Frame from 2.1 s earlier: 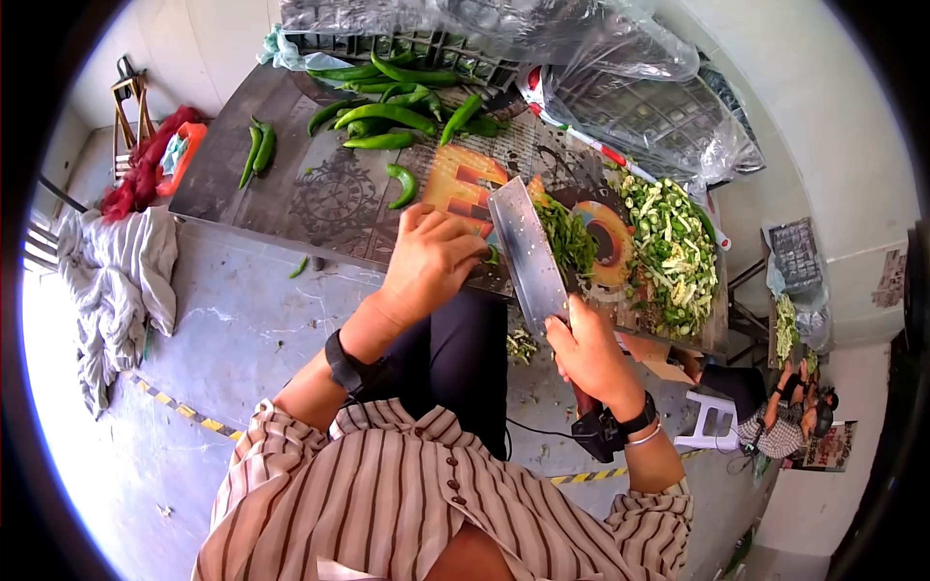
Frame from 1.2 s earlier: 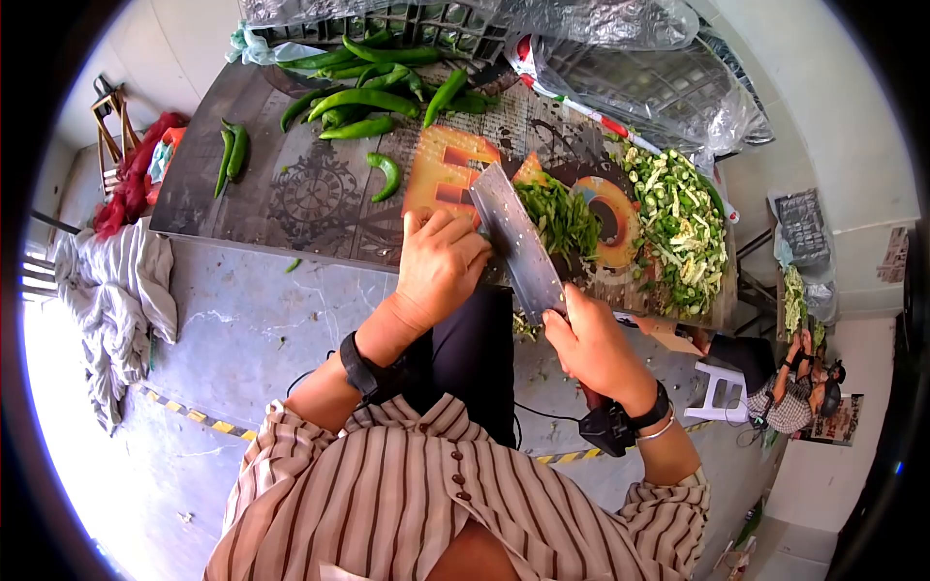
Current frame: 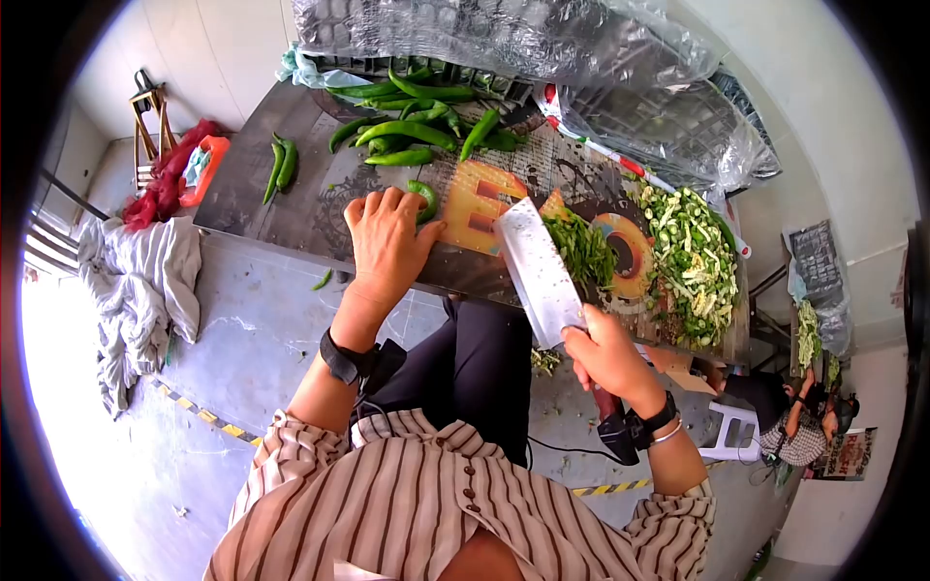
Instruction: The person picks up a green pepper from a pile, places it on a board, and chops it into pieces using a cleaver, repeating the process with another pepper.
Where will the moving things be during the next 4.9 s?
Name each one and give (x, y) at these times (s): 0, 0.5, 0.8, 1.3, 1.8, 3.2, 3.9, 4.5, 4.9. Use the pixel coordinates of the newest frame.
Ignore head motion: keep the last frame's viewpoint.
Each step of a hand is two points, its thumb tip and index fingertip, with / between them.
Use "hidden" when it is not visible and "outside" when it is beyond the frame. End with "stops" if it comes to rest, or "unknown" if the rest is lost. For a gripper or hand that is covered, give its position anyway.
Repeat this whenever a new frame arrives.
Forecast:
cleaver with red-brown handle: (542, 276) (568, 256) (561, 259) (536, 258) (511, 246) (485, 239) (497, 232) (479, 244) (482, 234)
curved green pepper: (426, 199) (470, 232) (481, 253) (484, 264) (485, 266) (480, 267) (485, 275) (481, 268) (480, 264)
left hand: (429, 218)/(425, 204) (453, 260)/(466, 242) (468, 250)/(486, 226) (477, 269)/(473, 253) (468, 267)/(462, 263) (471, 272)/(463, 266) (481, 285)/(477, 263) (473, 281)/(467, 274) (470, 274)/(468, 271)
right hand: (566, 332)/(574, 340) (582, 315)/(587, 324) (576, 320)/(581, 331) (555, 321)/(571, 324) (534, 308)/(549, 310) (524, 290)/(536, 288) (534, 288)/(547, 287) (521, 292)/(533, 289) (523, 275)/(537, 274)

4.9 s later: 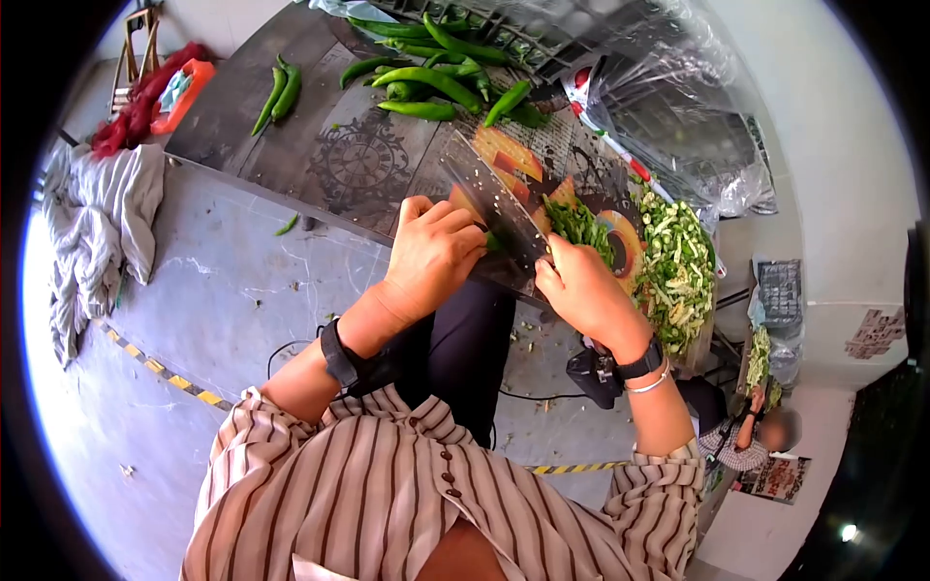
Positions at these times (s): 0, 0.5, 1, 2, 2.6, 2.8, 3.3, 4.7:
cleaver with red-brown handle: (501, 211) (501, 198) (487, 181) (477, 168) (484, 199) (474, 164) (491, 219) (499, 164)
left hand: (480, 251)/(479, 247) (478, 251)/(476, 247) (478, 250)/(476, 248) (478, 251)/(476, 249) (479, 248)/(477, 249) (479, 250)/(478, 249) (478, 252)/(478, 248) (472, 225)/(476, 223)
right hand: (538, 262)/(551, 263) (537, 256)/(550, 261) (524, 242)/(537, 243) (515, 224)/(528, 227) (521, 254)/(535, 258) (512, 226)/(526, 230) (533, 272)/(545, 275) (526, 224)/(527, 225)

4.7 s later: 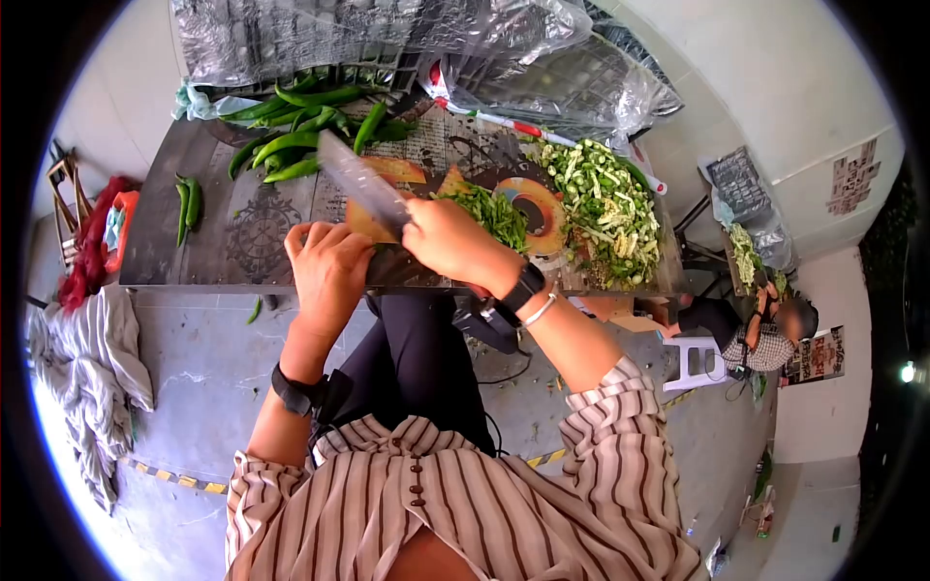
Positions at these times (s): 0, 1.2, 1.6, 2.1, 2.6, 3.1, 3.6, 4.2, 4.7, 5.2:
cleaver with red-brown handle: (366, 186) (563, 222) (590, 281) (586, 289) (582, 289) (580, 291) (577, 294) (575, 302) (535, 261) (436, 231)
light green pepper: (294, 170) (294, 170) (294, 170) (294, 170) (294, 170) (294, 170) (304, 168) (340, 192) (397, 253) (401, 249)
left hand: (367, 248)/(369, 245) (345, 227)/(341, 213) (356, 226)/(355, 210) (458, 246)/(455, 215) (434, 226)/(431, 217) (432, 226)/(436, 199) (302, 167)/(307, 146) (343, 199)/(344, 180) (394, 264)/(400, 240) (388, 257)/(388, 244)
right hand: (409, 227)/(415, 226) (559, 273)/(557, 275) (588, 322)/(585, 321) (581, 334)/(578, 329) (577, 333)/(573, 328) (576, 338)/(573, 332) (576, 340)/(572, 327) (573, 346)/(569, 337) (540, 325)/(534, 322) (461, 306)/(456, 266)

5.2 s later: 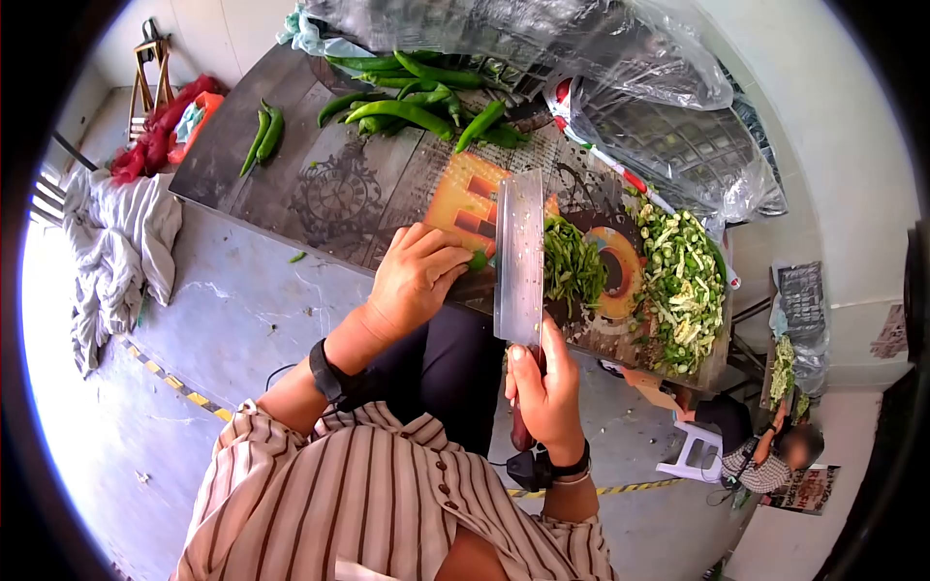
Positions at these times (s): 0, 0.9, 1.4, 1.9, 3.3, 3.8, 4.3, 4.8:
cleaver with red-brown handle: (520, 264) (514, 210) (503, 206) (503, 211) (516, 205) (630, 276) (673, 370) (656, 375)
light green pepper: (474, 260) (472, 261) (469, 261) (468, 258) (468, 259) (417, 229) (469, 245) (480, 247)
left hand: (460, 269)/(465, 256) (459, 272)/(465, 257) (459, 271)/(466, 256) (460, 268)/(464, 257) (457, 266)/(463, 255) (493, 269)/(507, 245) (585, 271)/(591, 264) (453, 251)/(468, 226)
right hand: (518, 350)/(527, 306) (503, 290)/(517, 253) (507, 286)/(513, 250) (507, 286)/(509, 258) (516, 259)/(515, 259) (623, 320)/(617, 329) (647, 409)/(642, 405) (632, 415)/(628, 407)

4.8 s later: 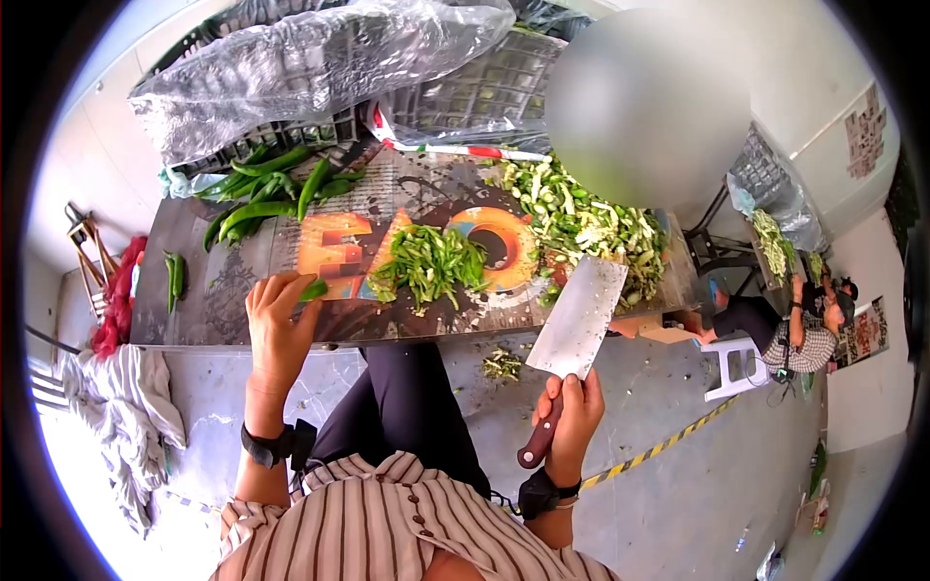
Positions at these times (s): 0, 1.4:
cleaver with red-brown handle: (577, 322) (407, 278)
right hand: (571, 375)/(563, 368) (433, 331)/(422, 327)

